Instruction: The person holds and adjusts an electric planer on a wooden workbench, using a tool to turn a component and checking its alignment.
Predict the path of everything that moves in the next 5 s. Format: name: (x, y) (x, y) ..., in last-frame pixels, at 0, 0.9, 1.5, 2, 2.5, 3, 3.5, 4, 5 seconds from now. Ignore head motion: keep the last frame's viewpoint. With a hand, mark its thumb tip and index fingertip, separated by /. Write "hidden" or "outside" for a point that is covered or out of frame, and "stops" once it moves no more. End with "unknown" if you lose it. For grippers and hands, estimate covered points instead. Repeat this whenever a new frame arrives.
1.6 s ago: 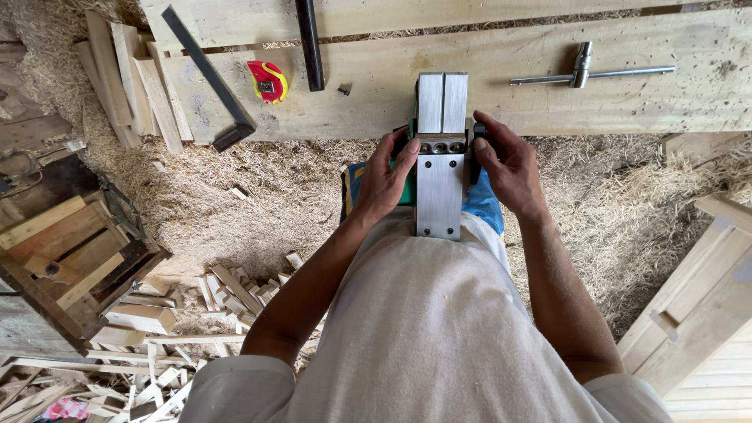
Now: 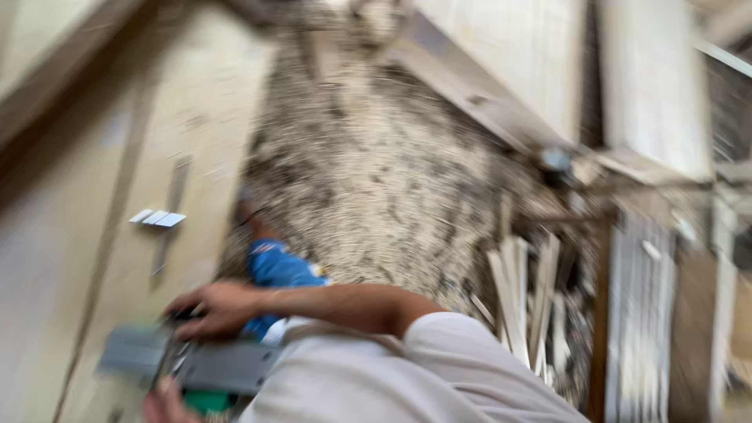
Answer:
green electric planer with silver sole: (188, 362) (178, 392) (173, 391) (167, 395) (167, 396) (167, 398) (172, 391) (164, 405) (162, 408)
chrome T-handle socket wrench: (168, 219) (158, 280) (182, 341) (176, 336) (165, 340) (175, 341) (178, 346) (124, 372) (151, 385)
right hand: (178, 344)/(163, 321) (129, 301)/(136, 305) (179, 358)/(171, 389) (181, 350)/(168, 385) (168, 360)/(166, 385) (158, 388)/(161, 380) (146, 393)/(157, 378) outside (143, 418)/outside

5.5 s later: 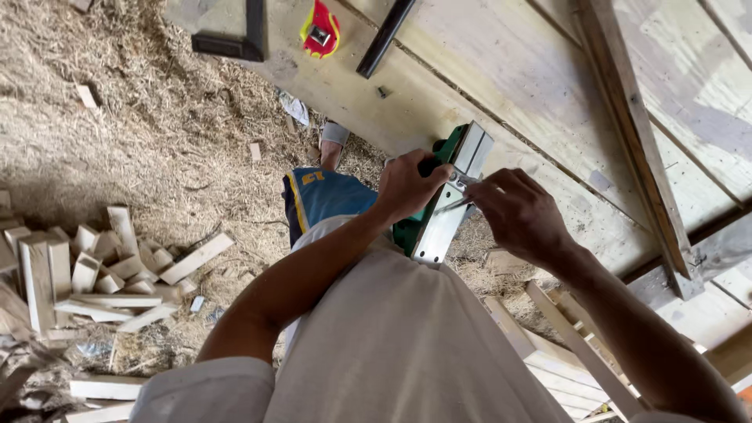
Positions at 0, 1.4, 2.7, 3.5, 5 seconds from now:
chrome T-handle socket wrench: (470, 188) (464, 183) (470, 198) (503, 203) (483, 195)
right hand: (483, 204)/(474, 191) (454, 189)/(460, 182) (473, 200)/(469, 194) (487, 209)/(481, 204) (451, 218)/(469, 206)

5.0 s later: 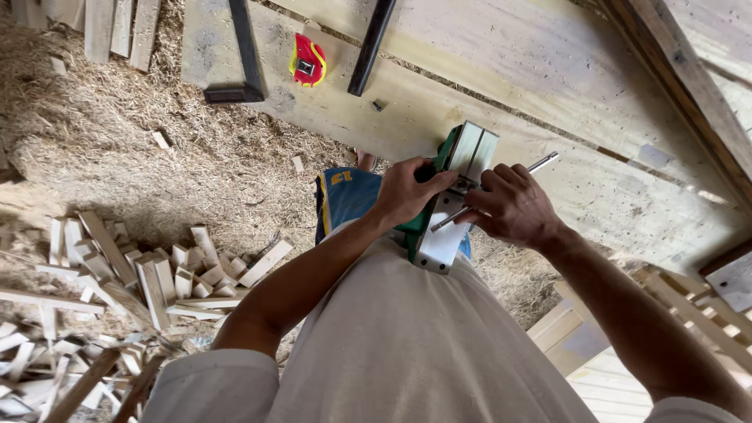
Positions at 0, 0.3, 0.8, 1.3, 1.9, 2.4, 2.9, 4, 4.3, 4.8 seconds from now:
green electric planer with silver sole: (454, 196) (453, 193) (455, 197) (453, 199) (453, 200) (452, 201) (453, 199) (464, 210) (470, 197) (470, 197)
chrome T-handle socket wrench: (489, 194) (482, 202) (496, 190) (482, 199) (485, 203) (491, 199) (454, 175) (472, 208) (578, 163) (582, 166)
left hand: (453, 177)/(438, 181) (452, 176)/(441, 175) (456, 176)/(428, 187) (456, 181)/(429, 186) (459, 184)/(438, 183) (458, 183)/(432, 188) (445, 173)/(439, 177) (459, 191)/(456, 177) (442, 161)/(430, 157) (409, 125)/(408, 118)
right hand: (457, 224)/(476, 208) (448, 217)/(465, 203) (494, 198)/(497, 185) (478, 197)/(473, 190) (460, 206)/(478, 195) (477, 204)/(487, 193) (457, 192)/(465, 184) (453, 206)/(467, 194) (570, 168)/(577, 168) (524, 168)/(535, 152)

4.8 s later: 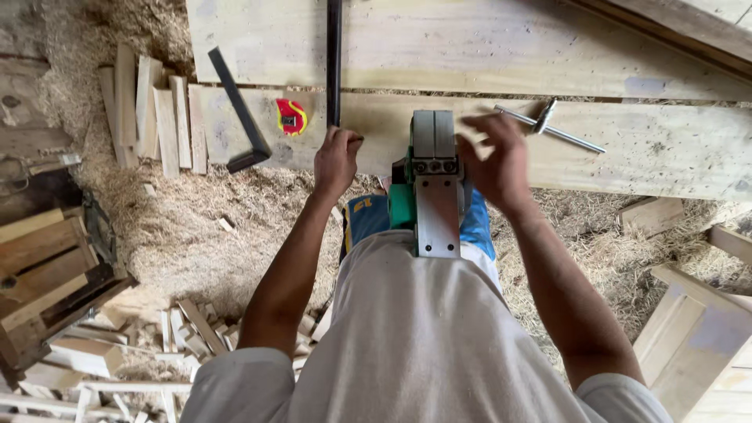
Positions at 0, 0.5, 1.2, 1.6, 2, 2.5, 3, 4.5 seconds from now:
small gray sharpening stone chip: (354, 140) (418, 133) (434, 160) stops
left hand: (363, 142)/(360, 136) (409, 140)/(417, 130) (411, 162)/(400, 151) stops
right hand: (460, 141)/(463, 124) (427, 149)/(421, 134) (433, 171)/(440, 167) (430, 165)/(436, 162) (425, 166)/(440, 162) (426, 173)/(448, 164) (429, 164)/(430, 163) (426, 162)/(436, 161)

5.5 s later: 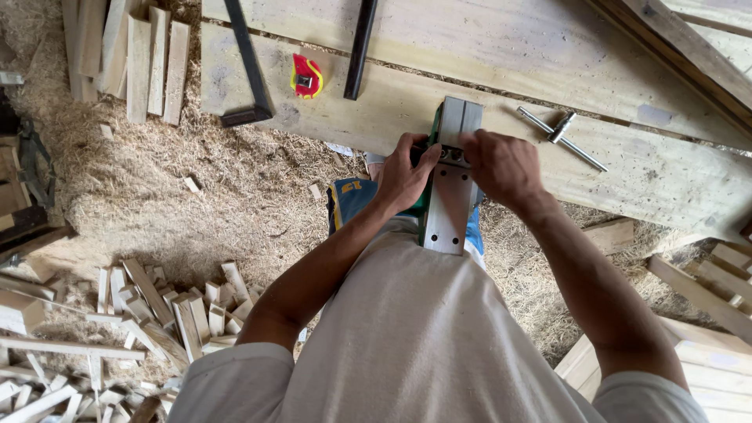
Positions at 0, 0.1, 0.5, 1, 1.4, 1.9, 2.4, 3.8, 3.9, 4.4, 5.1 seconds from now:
right hand: (461, 143)/(480, 162) (467, 141)/(482, 156) (454, 160)/(465, 156) (453, 156)/(478, 166) (453, 155)/(475, 163) (448, 153)/(470, 157) (447, 154)/(469, 160) (450, 154)/(470, 156) (452, 152)/(467, 155) (450, 152)/(470, 155) (451, 153)/(470, 160)

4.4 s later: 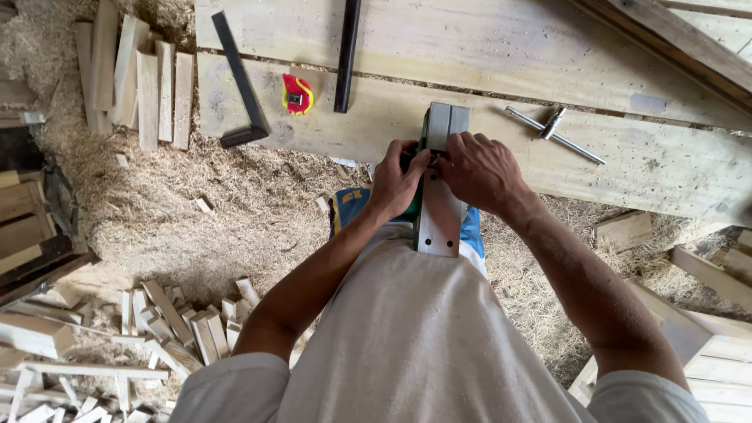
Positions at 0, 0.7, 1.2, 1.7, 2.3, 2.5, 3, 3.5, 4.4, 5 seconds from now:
chrome T-handle socket wrench: (548, 130) (548, 130) (535, 129) (470, 149) (459, 150) (466, 152) (466, 140) (464, 149) (460, 148) (476, 155)
right hand: (436, 157)/(456, 157) (437, 157)/(458, 162) (532, 136)/(540, 127) (479, 162)/(468, 149) (473, 160)/(442, 166) (464, 148)/(462, 147) (463, 142)/(457, 140) (480, 165)/(449, 169) (456, 161)/(444, 158) (485, 163)/(459, 172)

